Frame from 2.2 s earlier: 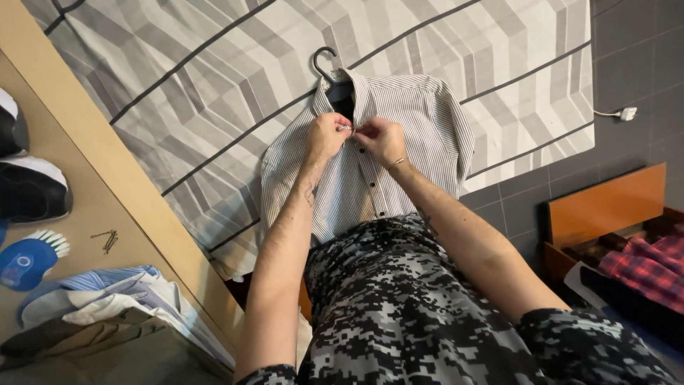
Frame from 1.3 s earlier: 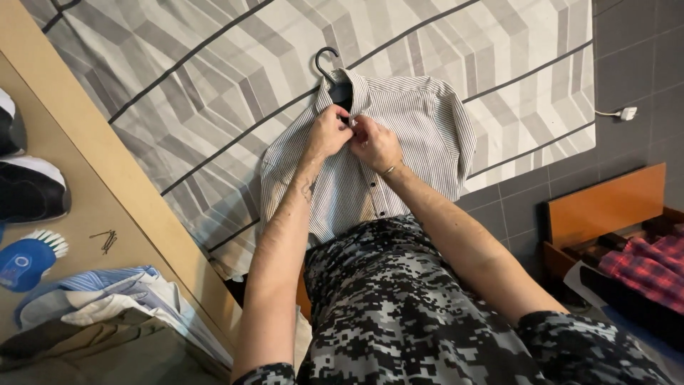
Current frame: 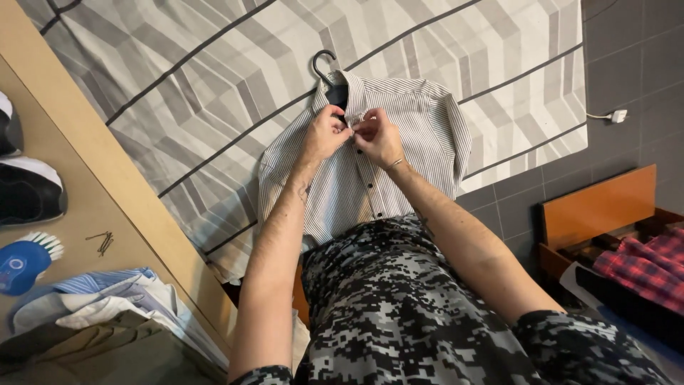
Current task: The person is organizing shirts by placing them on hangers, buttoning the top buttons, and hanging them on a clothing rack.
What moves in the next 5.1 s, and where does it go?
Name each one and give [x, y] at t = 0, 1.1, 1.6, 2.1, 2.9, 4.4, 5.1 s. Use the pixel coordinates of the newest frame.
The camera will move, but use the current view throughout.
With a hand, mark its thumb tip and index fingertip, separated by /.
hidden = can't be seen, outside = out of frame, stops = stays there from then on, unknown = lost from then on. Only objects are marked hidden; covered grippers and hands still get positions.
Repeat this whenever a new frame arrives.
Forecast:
striped white shirt on black hanger: [366, 166] [365, 167] [364, 167] [363, 168] [364, 188] hidden outside
left hand: [351, 135]/[343, 116] [338, 133]/[332, 122] [346, 129]/[345, 124] [344, 140]/[337, 117] [275, 191]/[268, 184] outside/[390, 377] outside
right hand: [355, 138]/[365, 119] [361, 76]/[361, 55] [353, 125]/[347, 118] [343, 81]/[348, 69] [377, 122]/[381, 122] unknown

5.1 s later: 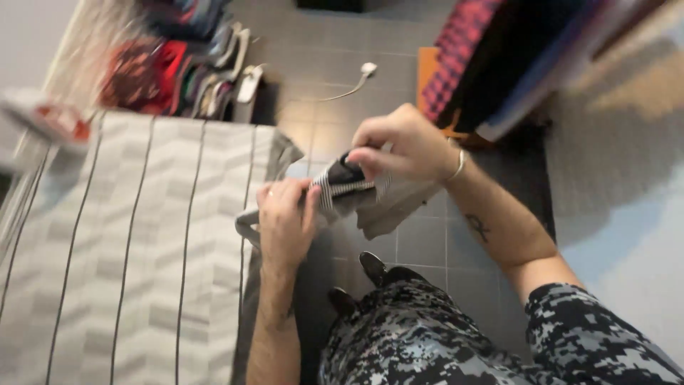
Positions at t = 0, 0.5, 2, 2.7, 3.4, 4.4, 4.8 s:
striped white shirt on black hanger: [353, 198] [447, 196] [529, 34] outside outside outside outside
red plaid shirt: [457, 53] [457, 53] [457, 53] [461, 9] outside outside outside
dark olive shirt on hanger: hidden [522, 25] outside outside outside outside outside
left hand: [319, 189]/[316, 184] [435, 160]/[427, 163] [512, 19]/outside [495, 10]/[475, 20] outside/[443, 3] outside [511, 4]/outside
right hand: [349, 153]/[358, 165] [503, 246]/[489, 226] [525, 43]/[517, 52] outside outside outside outside

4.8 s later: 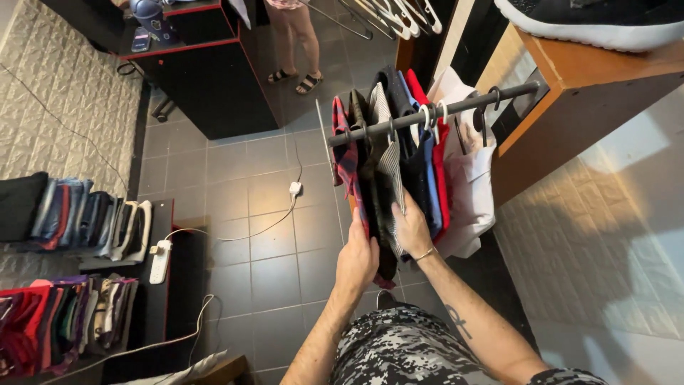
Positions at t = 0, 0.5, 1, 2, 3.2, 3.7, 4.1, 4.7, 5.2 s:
striped white shirt on black hanger: [389, 171] [387, 174] [392, 200] hidden hidden hidden hidden hidden hidden
red plaid shirt: [347, 166] [347, 192] [376, 201] stops
dark olive shirt on hanger: [368, 176] [376, 192] [376, 192] hidden hidden hidden hidden hidden hidden
left hand: [372, 239]/[357, 208] [383, 247]/[364, 217] [351, 348]/[342, 338] outside outside unknown
right hand: [392, 200]/[396, 182] [392, 215]/[407, 187] [352, 341]/[343, 334] outside outside outside outside outside outside

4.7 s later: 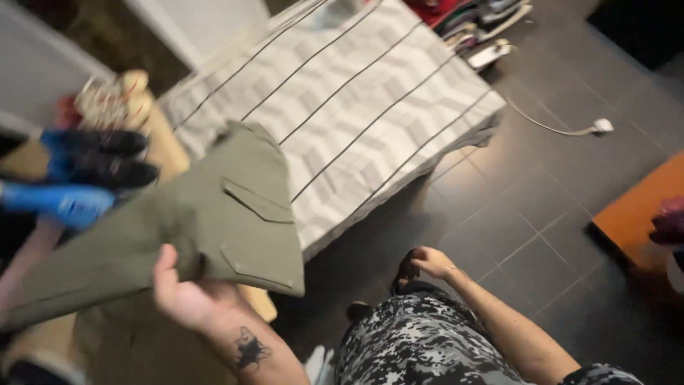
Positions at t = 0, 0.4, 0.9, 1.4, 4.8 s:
olive green button-up shirt: [208, 225] [341, 159] [345, 136] [350, 130] [350, 130]
left hand: [171, 247]/[157, 227] [316, 131]/[322, 141] [371, 177]/[376, 178] [391, 181]/[393, 180] outside
right hand: [411, 260]/[417, 258] [496, 310]/[495, 316] [485, 257]/[485, 258] [492, 262]/[492, 265] unknown

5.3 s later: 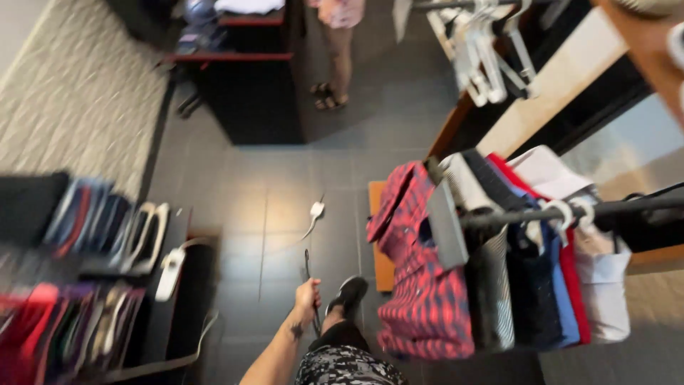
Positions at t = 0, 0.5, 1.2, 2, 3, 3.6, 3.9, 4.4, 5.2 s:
black plastic hanger: [312, 291] outside outside outside outside stops
left hand: [315, 278]/[319, 283] outside outside outside outside outside outside outside outside

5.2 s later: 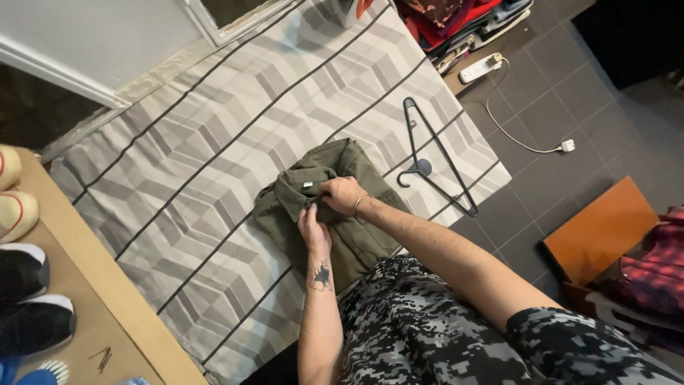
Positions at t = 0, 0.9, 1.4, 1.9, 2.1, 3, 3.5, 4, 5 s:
olive green button-up shirt: [331, 212] [333, 214] [333, 213] [337, 210] [340, 213] [345, 212] [345, 212] [345, 212] [350, 264]
black plastic hanger: [434, 160] [434, 160] [434, 160] [432, 160] [430, 160] [417, 193] [376, 175] [439, 176] [430, 266]
left hand: [314, 196]/[303, 202] [312, 199]/[311, 204] [330, 206]/[323, 203] [338, 195]/[330, 187] [338, 200]/[341, 184] [343, 156]/[344, 120] [361, 213]/[368, 205] [399, 214]/[407, 208] [355, 188]/[358, 169]
right hand: [322, 199]/[321, 197] [324, 204]/[326, 205] [336, 200]/[335, 200] [442, 205]/[463, 181] [445, 206]/[461, 186] [447, 220]/[429, 213] [425, 178]/[434, 163] [422, 192]/[412, 182] [433, 282]/[422, 279]

